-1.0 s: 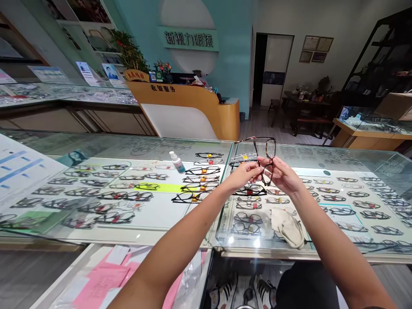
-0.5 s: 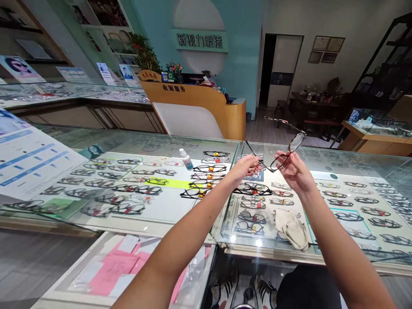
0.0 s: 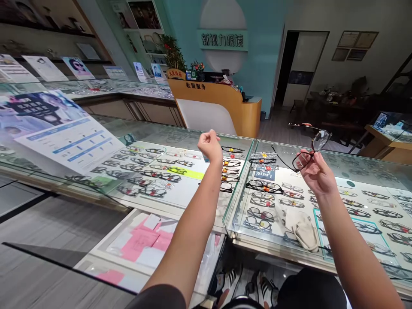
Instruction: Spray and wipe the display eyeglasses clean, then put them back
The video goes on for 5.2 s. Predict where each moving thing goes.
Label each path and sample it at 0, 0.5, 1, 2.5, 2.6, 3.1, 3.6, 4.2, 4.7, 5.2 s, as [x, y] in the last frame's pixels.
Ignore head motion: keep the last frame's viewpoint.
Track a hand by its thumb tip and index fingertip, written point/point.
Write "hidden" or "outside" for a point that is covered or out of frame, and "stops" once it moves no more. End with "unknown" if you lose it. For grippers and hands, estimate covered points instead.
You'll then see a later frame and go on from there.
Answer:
dark tortoiseshell eyeglasses: [312, 152] [315, 151] [302, 158] [279, 171] [279, 171] [289, 164] [290, 164] [290, 163] [292, 162] [305, 156]
small spray bottle with white top: [207, 151] [207, 149] [248, 147] [265, 161] [266, 161] [271, 175] [236, 139] [208, 147] [207, 147] [211, 151]
left hand: [213, 131]/[213, 135] [215, 148]/[209, 145] [241, 125]/[248, 148] [276, 153]/[263, 174] [276, 154]/[263, 174] [284, 172]/[266, 179] [241, 140]/[237, 141] [214, 151]/[211, 145] [214, 147]/[201, 140] [283, 171]/[273, 177]
right hand: [314, 152]/[313, 154] [316, 151]/[315, 154] [303, 157]/[302, 157] [279, 172]/[280, 175] [280, 172]/[280, 175] [290, 162]/[288, 165] [291, 162]/[289, 164] [290, 162]/[289, 163] [292, 159]/[293, 161] [305, 153]/[305, 156]

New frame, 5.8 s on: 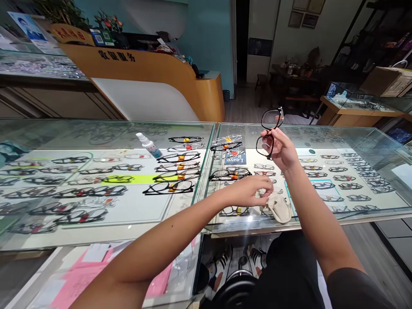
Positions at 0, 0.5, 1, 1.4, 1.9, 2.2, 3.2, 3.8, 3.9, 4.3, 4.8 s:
dark tortoiseshell eyeglasses: [269, 132] [269, 132] [268, 133] [266, 135] [264, 137] [263, 137] [265, 136] [264, 137] [264, 137] [261, 138] [259, 140]
cream cleaning cloth: [277, 206] [272, 194] [236, 148] [241, 147] [241, 146] [242, 148] [246, 151] [241, 149] [241, 149] [240, 149] [242, 151]
left hand: [266, 202]/[266, 200] [273, 195]/[270, 197] [242, 137]/[235, 144] [244, 138]/[236, 149] [240, 139]/[239, 146] [247, 147]/[243, 145] [250, 151]/[248, 154] [243, 143]/[243, 146] [242, 143]/[242, 146] [241, 143]/[241, 145] [248, 148]/[245, 151]
right hand: [268, 128]/[270, 132] [268, 128]/[270, 133] [267, 129]/[269, 133] [267, 133]/[266, 134] [265, 134]/[265, 137] [264, 133]/[265, 135] [267, 132]/[266, 133] [264, 132]/[263, 136] [265, 132]/[263, 136] [261, 134]/[260, 138] [258, 137]/[261, 141]

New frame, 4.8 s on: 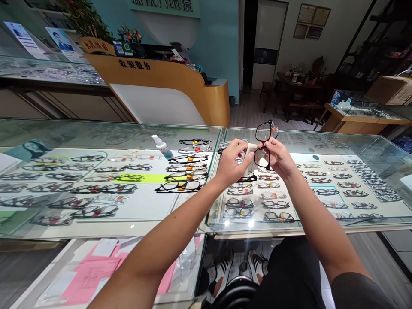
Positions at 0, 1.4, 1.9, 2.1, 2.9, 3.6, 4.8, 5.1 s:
cream cleaning cloth: [249, 154] [255, 166] [256, 169] [256, 169] [259, 168] [258, 166] [254, 164] [254, 164]
left hand: [253, 152]/[250, 155] [258, 153]/[253, 162] [262, 161]/[259, 165] [262, 165]/[262, 166] [260, 165]/[260, 164] [255, 150]/[259, 161] [262, 158]/[260, 162] [264, 163]/[260, 159]

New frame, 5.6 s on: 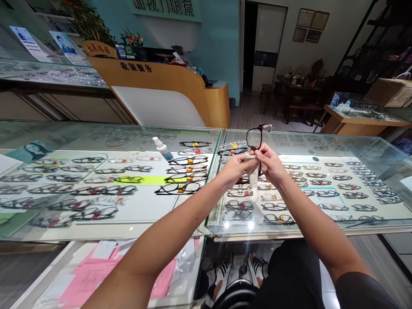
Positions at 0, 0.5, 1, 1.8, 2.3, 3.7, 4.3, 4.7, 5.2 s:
cream cleaning cloth: [253, 169] [254, 166] [255, 166] [253, 165] [243, 154] [243, 151] stops
left hand: [260, 161]/[257, 159] [260, 159]/[258, 160] [266, 172]/[260, 154] [260, 156]/[251, 149] [237, 143]/[233, 140] [247, 144]/[240, 142] [253, 152]/[248, 148] [254, 155]/[246, 148] [254, 157]/[247, 148]
right hand: [255, 150]/[259, 154] [261, 146]/[261, 150] [259, 147]/[260, 151] [257, 146]/[254, 148] [262, 144]/[263, 150] [249, 156]/[254, 160] stops

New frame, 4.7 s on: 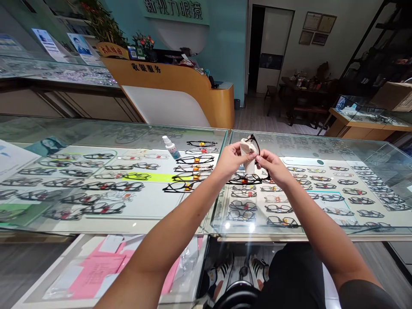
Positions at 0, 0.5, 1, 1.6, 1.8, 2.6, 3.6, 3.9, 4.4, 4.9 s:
dark tortoiseshell eyeglasses: [258, 157] [259, 156] [256, 160] [259, 156] [259, 155] [274, 147] [261, 158] [258, 159] stops
cream cleaning cloth: [248, 154] [250, 152] [246, 152] [247, 150] [249, 154] [248, 170] [246, 142] [244, 143] [243, 143] [244, 147]
left hand: [260, 157]/[252, 149] [261, 159]/[253, 149] [255, 143]/[248, 148] [254, 146]/[250, 145] [255, 148]/[250, 146] [249, 157]/[247, 163] [247, 154]/[257, 149] [251, 151]/[252, 152] [249, 152]/[249, 149] [252, 154]/[249, 146]
right hand: [255, 156]/[260, 161] [256, 156]/[259, 162] [252, 161]/[254, 165] [254, 155]/[260, 160] [251, 158]/[262, 158] [267, 148]/[274, 148] [255, 152]/[260, 159] [252, 155]/[257, 161] stops

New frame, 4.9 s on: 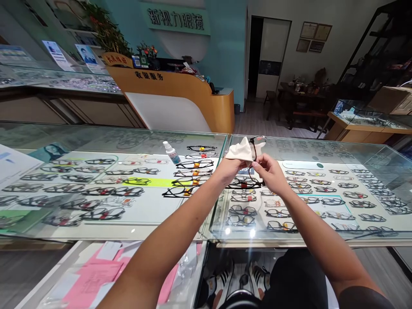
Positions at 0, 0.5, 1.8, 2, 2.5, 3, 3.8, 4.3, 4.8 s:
dark tortoiseshell eyeglasses: [255, 161] [256, 160] [252, 166] [256, 161] [263, 156] [261, 157] [263, 160] [263, 164] [259, 156]
cream cleaning cloth: [243, 151] hidden [242, 154] [238, 150] [242, 154] [239, 153] [244, 157] [244, 160] [234, 156]
right hand: [249, 162]/[256, 166] [253, 161]/[257, 164] [249, 167]/[247, 167] [257, 159]/[258, 164] [265, 153]/[267, 158] [262, 155]/[265, 160] [263, 156]/[266, 161] [261, 162]/[267, 167] [271, 151]/[268, 156]

